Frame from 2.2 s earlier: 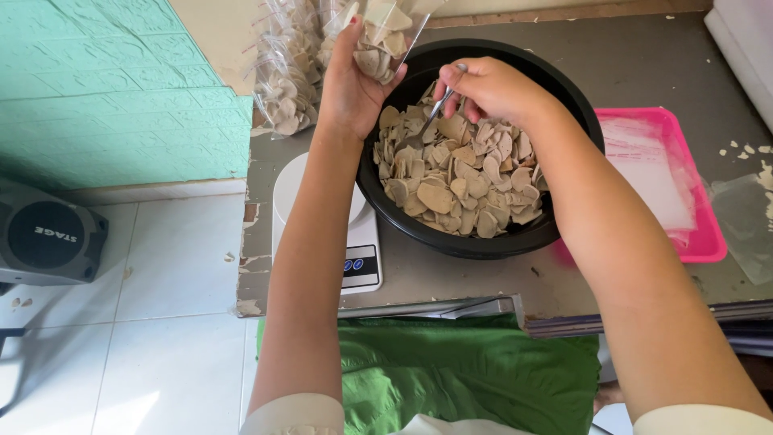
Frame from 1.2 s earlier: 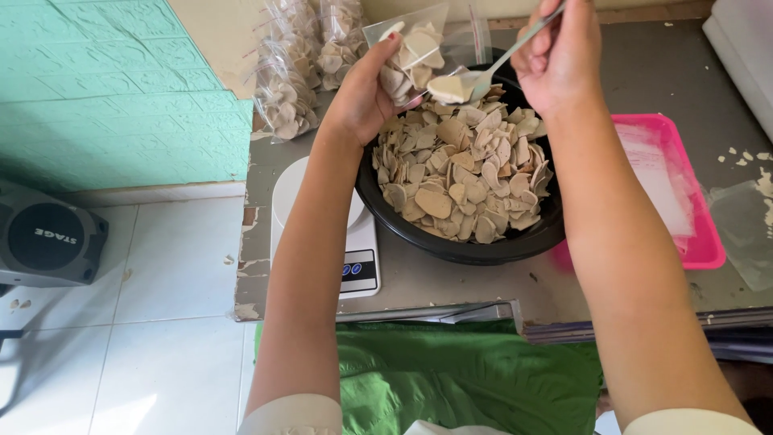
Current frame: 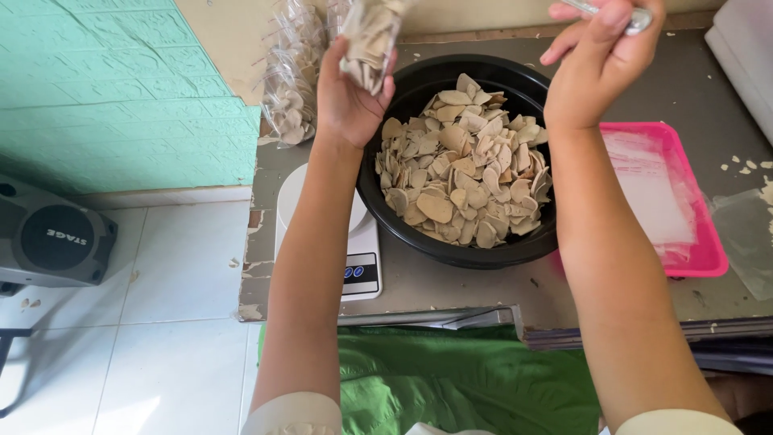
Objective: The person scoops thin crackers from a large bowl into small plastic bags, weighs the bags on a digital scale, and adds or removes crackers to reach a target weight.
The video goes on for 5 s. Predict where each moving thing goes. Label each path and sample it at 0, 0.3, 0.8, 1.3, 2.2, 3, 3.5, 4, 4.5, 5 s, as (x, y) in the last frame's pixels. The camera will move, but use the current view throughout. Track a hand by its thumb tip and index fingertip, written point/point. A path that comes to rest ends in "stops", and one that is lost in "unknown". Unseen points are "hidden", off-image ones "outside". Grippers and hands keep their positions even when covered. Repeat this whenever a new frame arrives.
metal spoon: (594, 10) (520, 55) hidden hidden (504, 127) (486, 117) (489, 125) (494, 121) stops
small clear plastic cracker bag: (371, 42) (366, 40) (407, 47) (459, 68) (433, 67) (419, 59) (281, 112) (322, 196) stops
left hand: (348, 39)/(376, 34) (350, 41)/(364, 27) (402, 66)/(400, 41) (445, 101)/(440, 53) (440, 100)/(429, 51) (420, 73)/(418, 58) (278, 124)/(251, 93) (317, 199)/(313, 190) (315, 197)/(304, 184) (261, 201)/(264, 193)
right hand: (626, 11)/(606, 3) (597, 4)/(550, 25) (447, 59)/(448, 52) (483, 34)/(485, 38) (557, 5)/outside (467, 63)/(480, 47) (475, 68)/(482, 47) (477, 68)/(484, 45) (479, 68)/(492, 57) (480, 67)/(495, 65)

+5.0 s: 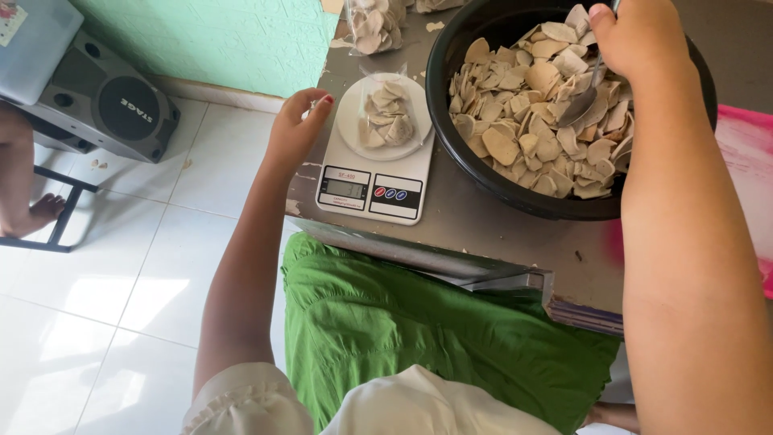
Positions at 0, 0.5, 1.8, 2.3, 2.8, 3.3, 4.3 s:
metal spoon: (594, 80) (595, 78) (599, 73) (603, 70) stops
small clear plastic cracker bag: (386, 114) (386, 114) (373, 59) (379, 75) (431, 1) outside outside
left hand: (325, 100)/(329, 96) (338, 90)/(343, 87) (351, 56)/(357, 42) (392, 81)/(382, 35) outside outside outside
right hand: (600, 4)/(617, 8) (602, 3)/outside outside outside outside outside outside

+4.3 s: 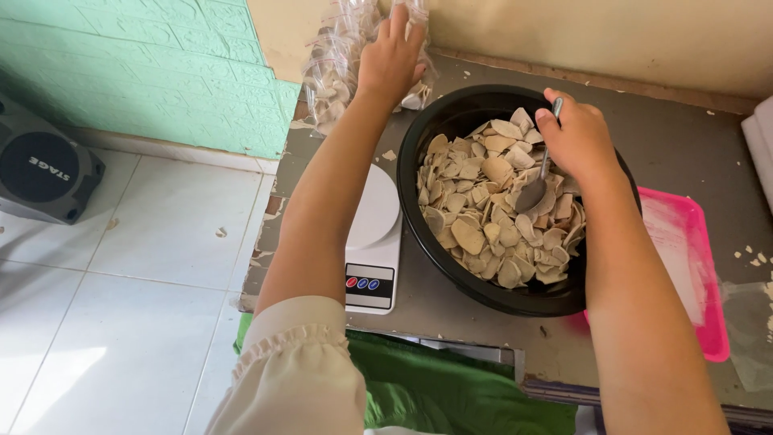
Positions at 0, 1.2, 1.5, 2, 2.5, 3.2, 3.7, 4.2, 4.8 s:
metal spoon: (543, 167) (544, 165) (544, 165) (545, 165) (551, 159) (623, 235) (674, 288) (733, 197) (680, 154)
small clear plastic cracker bag: (414, 80) (402, 84) (392, 87) (393, 83) (402, 85) stops
small clear plastic bag: hidden hidden hidden hidden hidden hidden (656, 262) (701, 171) (510, 94)
left hand: (425, 67)/(413, 26) (385, 71)/(391, 77) (376, 72)/(381, 77) (373, 70)/(398, 37) (533, 141)/(529, 88) (501, 152)/(503, 95) (502, 135)/(497, 112) (502, 102)/(505, 107) (522, 106)/(522, 110)

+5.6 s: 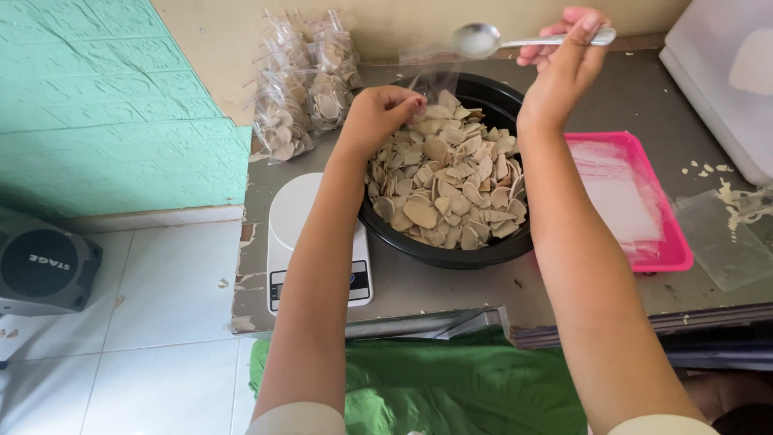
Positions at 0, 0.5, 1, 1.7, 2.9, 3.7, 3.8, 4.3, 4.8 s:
metal spoon: (525, 42) (506, 39) (481, 62) (468, 79) (446, 61) (436, 70) (439, 82) (532, 64) (482, 84)
small clear plastic bag: (430, 85) (431, 93) (431, 92) (432, 85) (415, 86) (408, 80) (408, 81) (409, 76) (412, 75)
left hand: (419, 101)/(424, 109) (415, 110)/(431, 119) (426, 108)/(432, 112) (401, 83)/(412, 72) (384, 66)/(409, 70) (373, 62)/(401, 72) stops
right hand: (594, 21)/(565, 19) (566, 15)/(543, 23) (529, 21)/(509, 33) (503, 32)/(488, 46) (485, 45)/(462, 56) (473, 59)/(450, 65) (473, 60)/(452, 72) (591, 29)/(567, 40) (479, 78)/(478, 91)

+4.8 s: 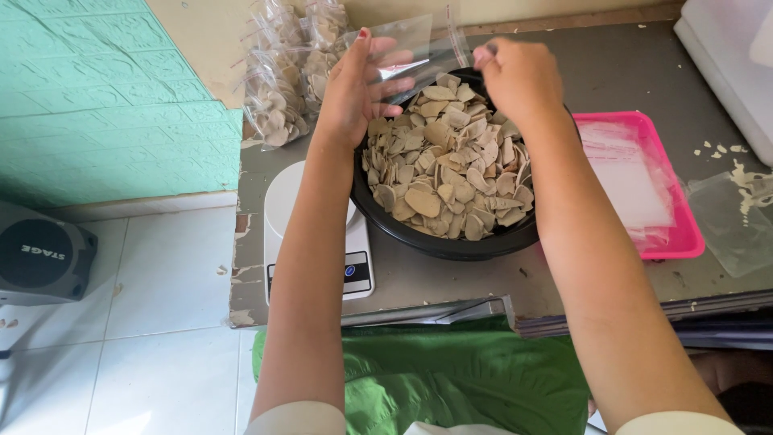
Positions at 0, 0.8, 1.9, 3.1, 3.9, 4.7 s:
metal spoon: (483, 60) (497, 57) (486, 103) (488, 70) (508, 66) (477, 106)
left hand: (362, 35)/(394, 45) (357, 36)/(391, 46) (356, 35)/(390, 45) (351, 34)/(386, 43) (348, 35)/(384, 46) (347, 39)/(381, 45)
right hand: (480, 54)/(479, 69) (517, 8)/(506, 39) (522, 48)/(500, 50) (516, 6)/(496, 23) (554, 10)/(536, 15) (483, 74)/(477, 92)

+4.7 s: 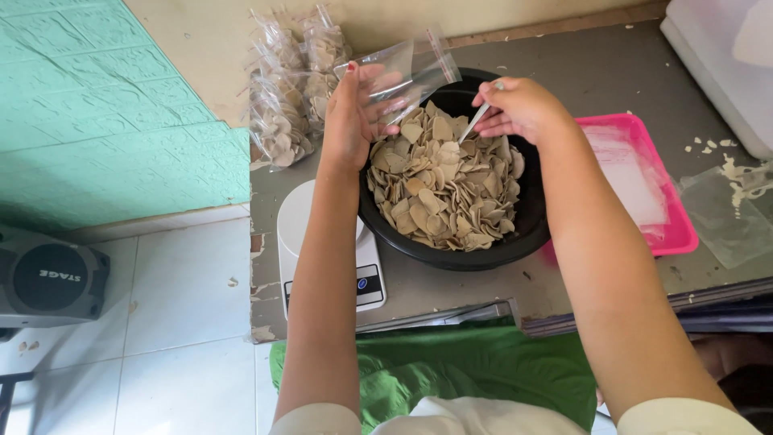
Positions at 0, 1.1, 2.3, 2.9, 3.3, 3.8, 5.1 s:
metal spoon: (476, 118) (492, 98) (522, 47) (486, 85) (482, 110) (479, 118) (465, 114)
small clear plastic bag: (401, 75) (416, 94) (405, 78) stops
left hand: (350, 70)/(382, 72) (384, 72)/(404, 84) (360, 68)/(387, 67) (350, 70)/(379, 69) (360, 65)/(387, 70) stops
right hand: (480, 89)/(475, 106) (508, 37)/(488, 55) (600, 24)/(580, 15) (510, 39)/(498, 51) (501, 60)/(490, 79) (485, 78)/(480, 99) (485, 69)/(474, 89)

